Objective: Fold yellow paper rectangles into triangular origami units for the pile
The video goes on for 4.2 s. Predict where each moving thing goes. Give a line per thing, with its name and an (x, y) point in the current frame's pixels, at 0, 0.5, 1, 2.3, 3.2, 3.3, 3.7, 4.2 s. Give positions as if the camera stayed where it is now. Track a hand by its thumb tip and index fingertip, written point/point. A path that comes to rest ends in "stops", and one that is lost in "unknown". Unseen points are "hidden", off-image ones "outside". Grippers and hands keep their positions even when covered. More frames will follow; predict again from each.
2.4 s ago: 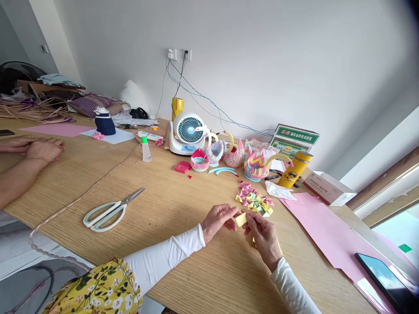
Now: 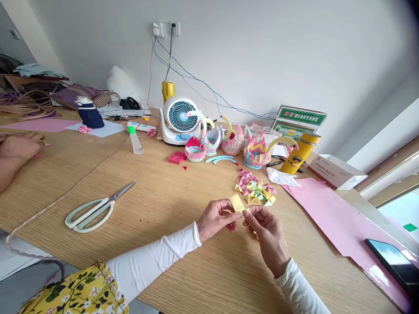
small yellow paper rectangle: (238, 205) (240, 203) (241, 203) (242, 217) (242, 222) (243, 221) stops
right hand: (245, 212)/(247, 213) (245, 213)/(245, 219) (245, 213)/(246, 223) (251, 217)/(247, 217) stops

